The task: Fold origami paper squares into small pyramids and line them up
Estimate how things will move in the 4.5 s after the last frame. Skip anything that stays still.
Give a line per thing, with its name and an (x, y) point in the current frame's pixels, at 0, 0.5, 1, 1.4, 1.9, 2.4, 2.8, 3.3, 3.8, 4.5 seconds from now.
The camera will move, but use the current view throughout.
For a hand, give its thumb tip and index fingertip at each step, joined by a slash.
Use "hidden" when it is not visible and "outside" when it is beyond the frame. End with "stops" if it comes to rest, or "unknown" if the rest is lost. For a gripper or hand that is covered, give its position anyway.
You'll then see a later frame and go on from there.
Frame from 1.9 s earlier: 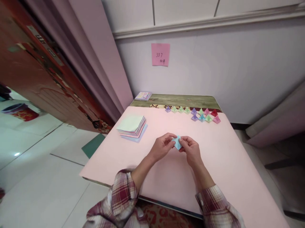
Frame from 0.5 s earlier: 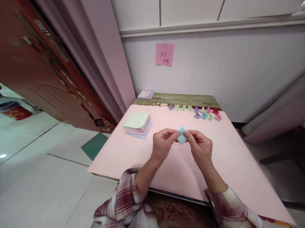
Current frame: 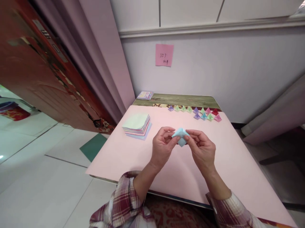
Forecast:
light blue origami pyramid: (181, 136) (183, 138) (182, 146) (179, 134) (184, 136) (187, 137) (186, 129) (187, 126) (189, 130) (188, 131)
left hand: (180, 137)/(175, 132) (182, 135)/(178, 134) (182, 137)/(180, 139) (176, 128)/(174, 131) (180, 132)/(178, 133) (186, 134)/(183, 136) (181, 127)/(181, 127) (182, 126)/(180, 129) (183, 132)/(182, 134) (184, 133)/(181, 127)
right hand: (186, 136)/(187, 131) (189, 135)/(188, 133) (184, 140)/(184, 139) (183, 138)/(182, 137) (187, 139)/(187, 134) (188, 137)/(189, 133) (194, 131)/(190, 128) (189, 130)/(188, 130) (186, 132)/(187, 133) (188, 134)/(188, 131)

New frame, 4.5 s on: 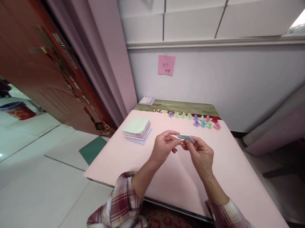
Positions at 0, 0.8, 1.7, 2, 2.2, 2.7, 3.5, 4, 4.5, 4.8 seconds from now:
light blue origami pyramid: (186, 138) (183, 140) (180, 149) (178, 141) (180, 139) (186, 126) (191, 118) (190, 115) (188, 113) (189, 115)
left hand: (181, 139)/(179, 133) (181, 142)/(180, 143) (187, 143)/(183, 144) (184, 135)/(180, 137) (185, 133)/(181, 135) (190, 122)/(186, 124) (189, 113)/(186, 118) (187, 112)/(186, 115) (191, 113)/(188, 117) (190, 114)/(190, 118)
right hand: (186, 141)/(186, 138) (188, 144)/(187, 143) (187, 147)/(186, 150) (184, 138)/(184, 137) (185, 135)/(185, 138) (191, 123)/(190, 126) (192, 113)/(191, 118) (194, 113)/(194, 116) (193, 114)/(192, 116) (196, 113)/(191, 116)

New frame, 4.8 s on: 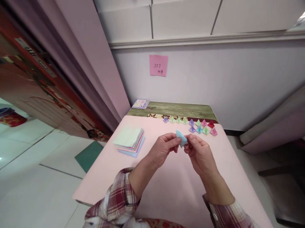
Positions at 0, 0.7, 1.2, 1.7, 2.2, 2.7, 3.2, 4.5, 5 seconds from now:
light blue origami pyramid: (181, 139) (184, 147) (184, 149) (180, 154) (181, 149) (182, 143) (180, 147) (186, 153) (184, 162)
left hand: (182, 140)/(182, 142) (184, 147)/(180, 151) (187, 147)/(183, 149) (185, 149)/(182, 139) (184, 152)/(177, 154) (182, 145)/(181, 139) (184, 156)/(180, 145) (186, 150)/(180, 136) (185, 152)/(181, 153)
right hand: (188, 137)/(184, 138) (188, 144)/(190, 153) (186, 144)/(188, 148) (181, 147)/(181, 148) (183, 146)/(184, 150) (183, 145)/(184, 152) (186, 152)/(185, 147) (190, 151)/(194, 147) (187, 152)/(187, 143)

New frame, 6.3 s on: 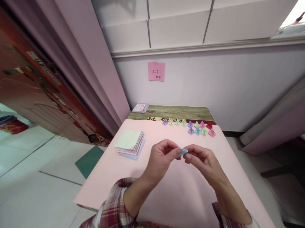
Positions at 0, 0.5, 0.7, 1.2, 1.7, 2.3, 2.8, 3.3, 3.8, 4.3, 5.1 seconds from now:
light blue origami pyramid: (183, 152) (180, 147) (179, 149) (174, 160) (177, 164) (177, 163) (174, 166) (171, 168) stops
left hand: (183, 150)/(179, 149) (181, 149)/(179, 153) (180, 150)/(178, 155) (174, 162)/(174, 165) (167, 166)/(168, 160) (177, 159)/(179, 159) (168, 164)/(171, 165) (165, 168)/(170, 166) (164, 172)/(170, 170) (170, 169)/(169, 171) (171, 169)/(172, 170)
right hand: (184, 155)/(181, 156) (183, 150)/(183, 155) (180, 152)/(180, 154) (177, 163)/(175, 164) (185, 165)/(185, 160) (180, 162)/(180, 161) (181, 166)/(180, 165) (179, 169)/(176, 166) (178, 170)/(174, 168) (178, 171)/(174, 169) (175, 169)/(175, 168)

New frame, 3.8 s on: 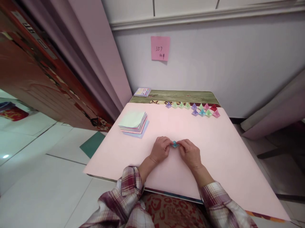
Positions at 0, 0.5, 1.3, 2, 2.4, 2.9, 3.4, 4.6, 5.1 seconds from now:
light blue origami pyramid: (174, 144) (175, 145) (176, 144) (176, 144) (174, 142) (172, 142) (183, 121) (187, 111) (187, 111)
left hand: (168, 146)/(173, 145) (173, 144)/(172, 146) (174, 144)/(175, 145) (173, 144)/(175, 145) (163, 139)/(165, 139) (158, 139)/(161, 141) (158, 139)/(160, 140) (157, 137)/(160, 139) (155, 136)/(158, 135)
right hand: (182, 145)/(177, 143) (181, 146)/(177, 144) (179, 144)/(178, 144) (178, 145)/(176, 144) (188, 139)/(186, 140) (176, 140)/(175, 141) (188, 122)/(187, 123) (197, 109)/(197, 114) (191, 135)/(190, 137)

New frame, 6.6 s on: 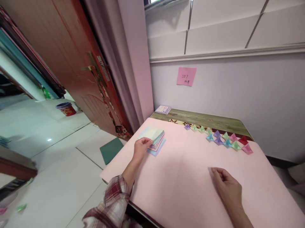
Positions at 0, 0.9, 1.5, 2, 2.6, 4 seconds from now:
pale green paper square: (151, 134) (194, 163) (194, 158) stops
left hand: (152, 141)/(151, 142) (186, 173)/(192, 170) (185, 158)/(186, 152) (193, 169)/(197, 168) (195, 172)/(198, 168) (192, 166)/(192, 167)
right hand: (213, 170)/(213, 171) (210, 173)/(205, 161) (204, 164)/(207, 170) (205, 164)/(209, 159) (202, 165)/(204, 161) (206, 168)/(208, 171)

